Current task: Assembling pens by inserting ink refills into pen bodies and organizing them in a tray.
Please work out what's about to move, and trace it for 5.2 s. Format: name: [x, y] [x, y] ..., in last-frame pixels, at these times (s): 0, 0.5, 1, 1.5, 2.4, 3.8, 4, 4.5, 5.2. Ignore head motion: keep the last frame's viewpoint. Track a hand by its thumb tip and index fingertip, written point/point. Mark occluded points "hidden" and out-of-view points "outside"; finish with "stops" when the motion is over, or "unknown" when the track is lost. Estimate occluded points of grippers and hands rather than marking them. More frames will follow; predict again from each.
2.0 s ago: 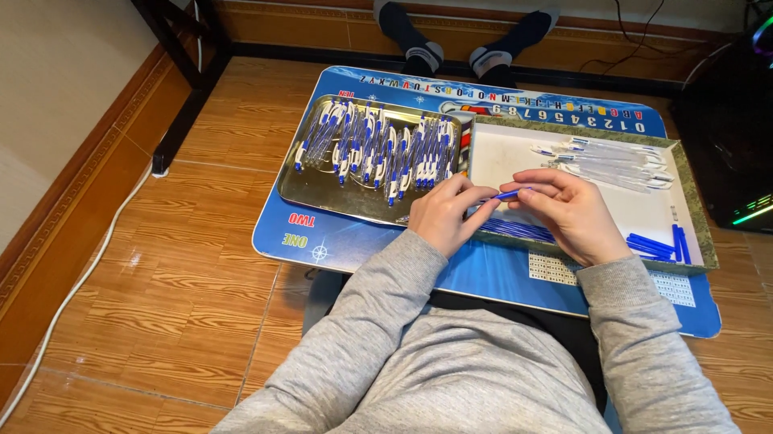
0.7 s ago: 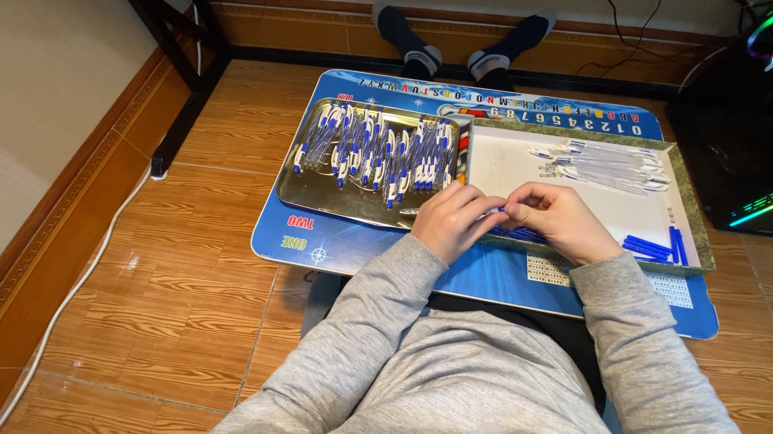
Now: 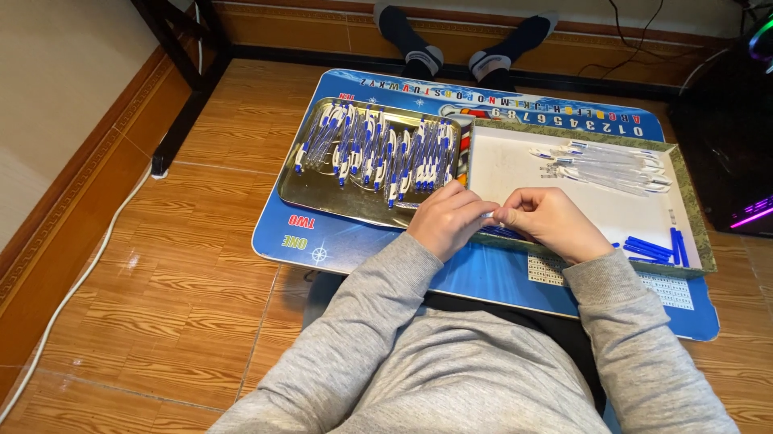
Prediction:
clear pen with white clip: [451, 211] [435, 183] [422, 157] [358, 139] hidden hidden hidden hidden hidden
clear pen with white clip: hidden hidden hidden hidden hidden hidden hidden [597, 188] [525, 155]
left hand: [492, 214]/[492, 206] [458, 178]/[452, 146] [437, 157]/[428, 128] [371, 134]/[361, 129] [435, 215]/[433, 210] [443, 229]/[445, 212] [443, 230]/[444, 210] [446, 228]/[446, 207] [485, 185]/[492, 164]
right hand: [495, 208]/[503, 217] [530, 172]/[512, 204] [524, 176]/[510, 205] [519, 181]/[509, 206] [524, 202]/[521, 215] [661, 59]/[647, 47] [614, 155]/[609, 134] [608, 197]/[609, 176] [546, 158]/[542, 147]

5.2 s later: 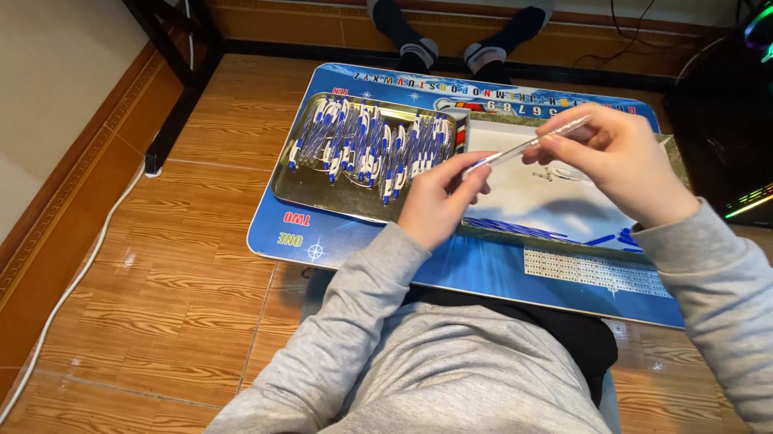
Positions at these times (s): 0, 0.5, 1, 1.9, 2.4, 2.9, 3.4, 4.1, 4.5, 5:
clear pen with white clip: [525, 146] [408, 150] [447, 201] stops
left hand: [484, 177]/[492, 155] [421, 149]/[426, 143] [466, 196]/[467, 187] stops
right hand: [547, 148]/[543, 137] [495, 184]/[486, 159] [484, 184]/[478, 162] [495, 204]/[484, 192] [518, 229]/[516, 228] [513, 230]/[506, 223] [509, 228]/[502, 219] [464, 188]/[465, 159] [470, 174]/[469, 149] [473, 175]/[470, 150]

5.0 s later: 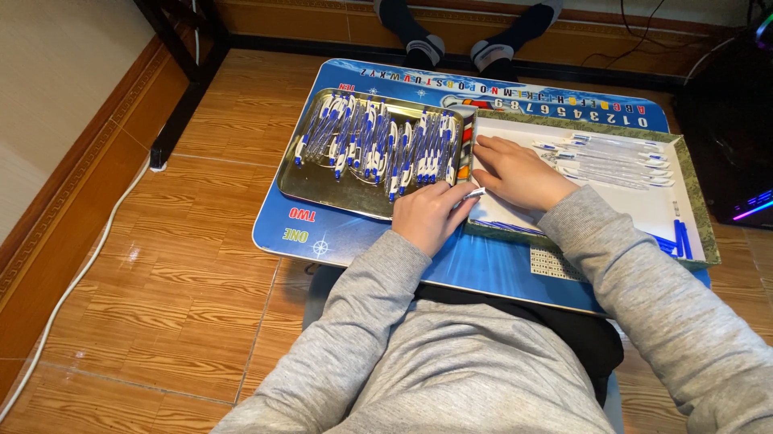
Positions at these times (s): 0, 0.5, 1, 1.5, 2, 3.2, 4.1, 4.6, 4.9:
clear pen with white clip: [452, 200] [452, 200] [452, 202] [451, 202] [451, 201] [471, 189] [464, 198] [460, 199] [457, 197]
left hand: [470, 198]/[471, 190] [469, 197]/[471, 189] [470, 198]/[472, 190] [469, 198]/[469, 187] [469, 197]/[470, 186] [500, 185]/[499, 174] [490, 193]/[491, 184] [485, 194]/[483, 186] [481, 191]/[481, 182]
right hand: [477, 172]/[474, 147] [475, 172]/[474, 147] [488, 177]/[485, 151] [549, 195]/[542, 172] [552, 181]/[552, 179] [519, 173]/[509, 167] [509, 212]/[505, 199] [507, 234]/[513, 232] [510, 228]/[516, 230]

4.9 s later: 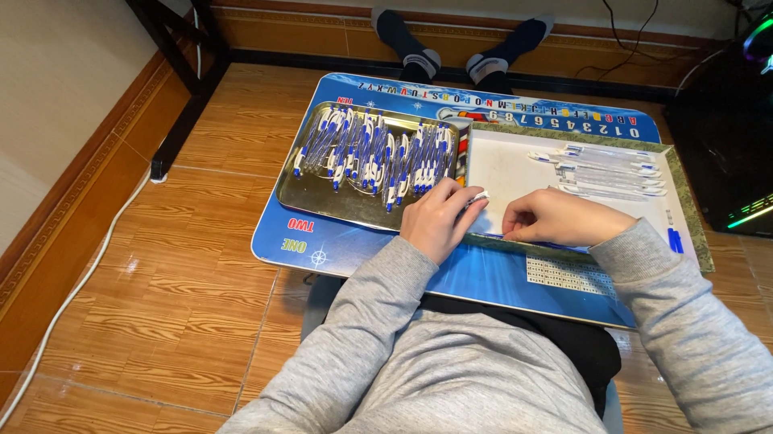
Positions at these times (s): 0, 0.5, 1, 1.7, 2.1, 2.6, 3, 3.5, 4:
clear pen with white clip: [457, 207] [452, 207] [453, 206] [443, 178] [441, 177] [444, 187] [465, 214] [484, 225] [486, 215]
thin blue ink refill: [522, 240] [513, 201] [496, 198] hidden hidden hidden hidden hidden hidden
short blue pen tube: hidden hidden hidden hidden [649, 253] [647, 251] [603, 197] [557, 197] [547, 190]
left hand: [480, 201]/[479, 192] [475, 201]/[488, 182] [483, 201]/[482, 195] [480, 175]/[479, 158] [476, 170]/[473, 156] [479, 180]/[479, 165] [503, 205]/[498, 196] [521, 222]/[518, 214] [518, 211]/[518, 202]
right hand: [509, 237]/[514, 239] [515, 201]/[510, 203] [530, 196]/[523, 196] [592, 213]/[597, 196] [634, 245]/[636, 244] [638, 246]/[631, 244] [593, 209]/[588, 197] [541, 201]/[543, 198] [533, 204]/[529, 197]

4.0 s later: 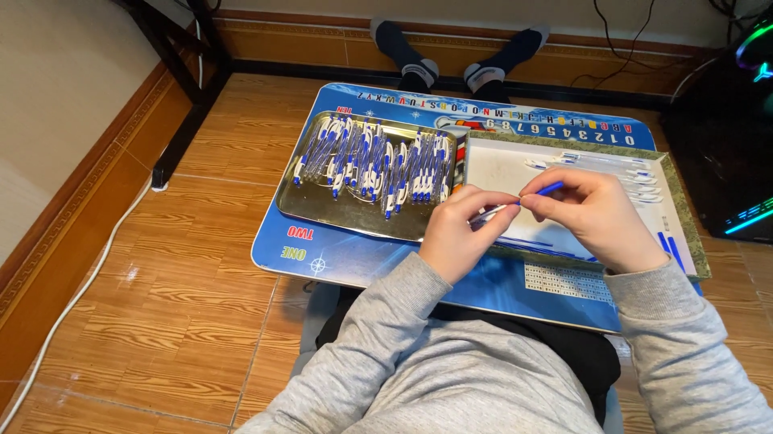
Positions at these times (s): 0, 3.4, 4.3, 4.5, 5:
clear pen with white clip: [481, 217] [364, 148] hidden hidden hidden
left hand: [513, 213]/[513, 204] [368, 162]/[368, 153] [439, 198]/[446, 191] stops

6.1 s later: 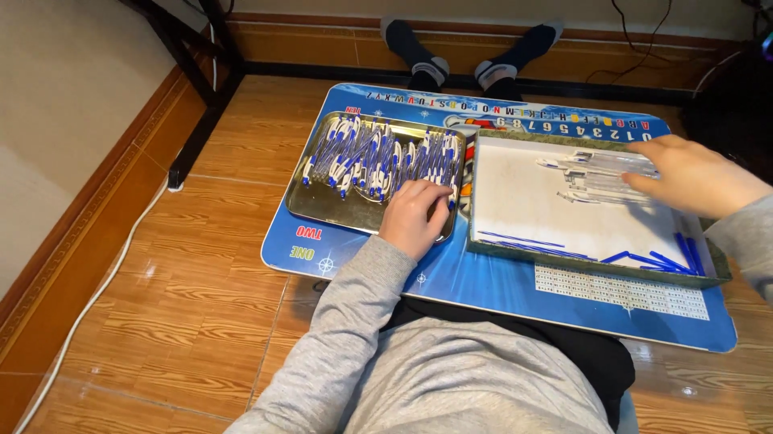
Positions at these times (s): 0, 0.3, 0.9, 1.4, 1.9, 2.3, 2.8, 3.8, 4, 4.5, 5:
clear empty pen barrel with white clip: [608, 198] [608, 198] [608, 198] [614, 201] [620, 161] [503, 181] [502, 198] [489, 189] [505, 190] [485, 199] [484, 201]
left hand: [441, 203]/[447, 194] [442, 206]/[448, 196] outside/[678, 418] outside [553, 267]/[572, 215] [492, 218]/[502, 213] [471, 206]/[475, 185] [467, 223]/[468, 197] [464, 223]/[466, 194] [467, 214]/[482, 187] [461, 211]/[482, 190]
right hand: [627, 180]/[640, 148] [633, 200]/[632, 178] [653, 190]/[651, 171] [631, 203]/[630, 197] [609, 186]/[607, 172] [548, 190]/[540, 185] [519, 210]/[512, 198] [474, 210]/[475, 193] [491, 206]/[487, 196] [488, 199]/[493, 199] [509, 211]/[499, 208]

